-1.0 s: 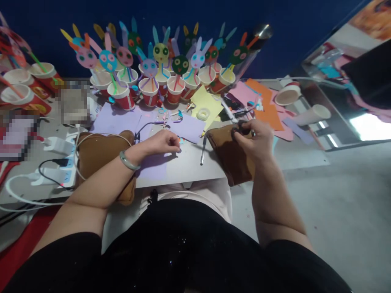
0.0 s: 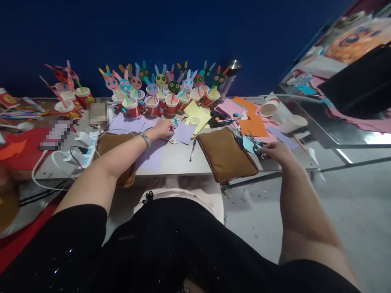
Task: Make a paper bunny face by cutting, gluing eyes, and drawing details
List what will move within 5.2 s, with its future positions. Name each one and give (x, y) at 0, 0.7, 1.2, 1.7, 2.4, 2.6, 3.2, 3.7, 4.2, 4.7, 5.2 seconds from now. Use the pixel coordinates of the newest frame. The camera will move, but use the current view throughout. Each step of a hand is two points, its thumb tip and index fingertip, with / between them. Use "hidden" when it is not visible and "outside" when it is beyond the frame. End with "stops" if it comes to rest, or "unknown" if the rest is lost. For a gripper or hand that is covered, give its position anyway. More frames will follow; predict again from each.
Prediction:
small lavender paper sheet: (183, 133) (205, 158) (225, 133) (239, 124) stops
black and clear pen: (192, 150) (192, 150) (192, 150) (192, 150) (191, 150) (194, 150) (191, 141) (193, 138) (193, 138) (195, 137) (196, 137)
left hand: (171, 134)/(171, 134) (200, 155)/(196, 155) (192, 155)/(189, 156) (175, 156)/(172, 156) (178, 148)/(176, 150) (179, 148)/(176, 150) (181, 148)/(179, 150) (178, 148)/(176, 150) (175, 145)/(177, 142) (183, 159)/(183, 149) (183, 162)/(184, 150)
right hand: (252, 148)/(265, 150) (207, 149)/(201, 127) (228, 123)/(232, 117) unknown

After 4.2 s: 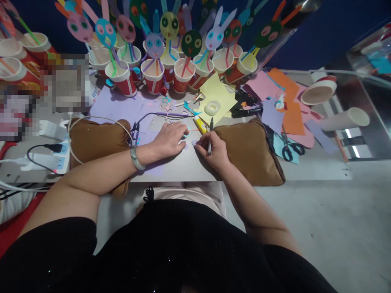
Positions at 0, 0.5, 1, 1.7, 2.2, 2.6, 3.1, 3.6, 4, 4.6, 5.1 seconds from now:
black and clear pen: (210, 136) (213, 136) (218, 139) (220, 129) (213, 129) stops
white marker with teal band: hidden hidden hidden hidden hidden hidden (287, 97) (325, 88) (352, 81) (210, 150) (221, 136)
white marker cap: hidden hidden hidden hidden hidden hidden hidden (363, 77) outside (195, 154) (195, 146)
left hand: (183, 141)/(185, 136) (192, 160)/(192, 146) (192, 164)/(194, 147) (189, 162)/(193, 146) (188, 162)/(193, 145) (188, 161)/(192, 146) (187, 161)/(192, 146) (186, 162)/(192, 147) (187, 162)/(192, 147) (199, 153)/(198, 148) (198, 147)/(189, 153)
right hand: (196, 145)/(201, 143) (199, 142)/(203, 143) (215, 137)/(213, 128) (221, 133)/(216, 129) (250, 112)/(246, 108) unknown

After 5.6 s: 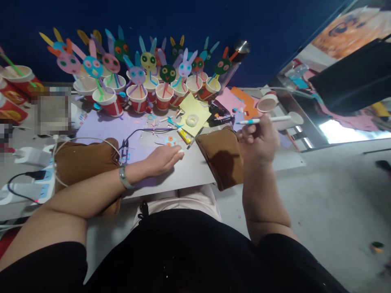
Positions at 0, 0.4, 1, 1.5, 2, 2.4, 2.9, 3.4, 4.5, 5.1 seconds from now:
white marker with teal band: (266, 120) (226, 133) (205, 156) (203, 156) (201, 157) (200, 157) (200, 156) (201, 158) stops
white marker cap: (181, 151) (168, 144) (150, 135) stops
left hand: (182, 152)/(177, 158) (157, 139)/(160, 135) (181, 175)/(183, 161) (184, 177)/(182, 159) (180, 185)/(178, 161) (183, 184)/(185, 161) (183, 189)/(184, 164) (183, 186)/(182, 161) stops
right hand: (267, 106)/(257, 123) (221, 123)/(219, 132) (191, 154)/(192, 151) (191, 154)/(193, 153) (189, 153)/(192, 153) (189, 154)/(191, 153) (189, 154)/(191, 153) (188, 155)/(191, 156) (185, 157)/(187, 158) (187, 157)/(189, 159)

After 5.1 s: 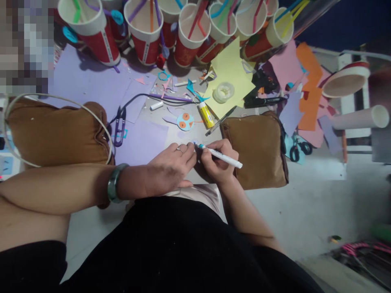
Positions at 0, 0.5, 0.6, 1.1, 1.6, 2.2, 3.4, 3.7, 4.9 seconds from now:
white marker with teal band: (221, 156) (226, 153) (228, 155) (209, 154) (209, 151) (224, 155) (220, 155) (223, 155) (218, 152)
left hand: (190, 181)/(195, 150) (191, 177)/(195, 149) (190, 176)/(195, 149) (192, 179)/(194, 152) (191, 179)/(193, 153) (189, 175)/(191, 152) (185, 175)/(192, 151) stops
right hand: (204, 147)/(206, 150) (210, 144)/(212, 143) (214, 145)/(215, 136) (201, 147)/(193, 139) (202, 147)/(196, 135) (206, 147)/(206, 147) (203, 147)/(204, 148) (206, 146)/(207, 148) (202, 146)/(204, 146)

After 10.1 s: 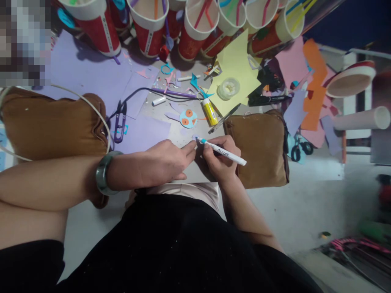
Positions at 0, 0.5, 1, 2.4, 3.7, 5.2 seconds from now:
left hand: (183, 175)/(197, 148) (183, 174)/(196, 149) (185, 174)/(196, 150) (185, 133)/(193, 136) (186, 134)/(191, 134) (185, 137)/(192, 134)

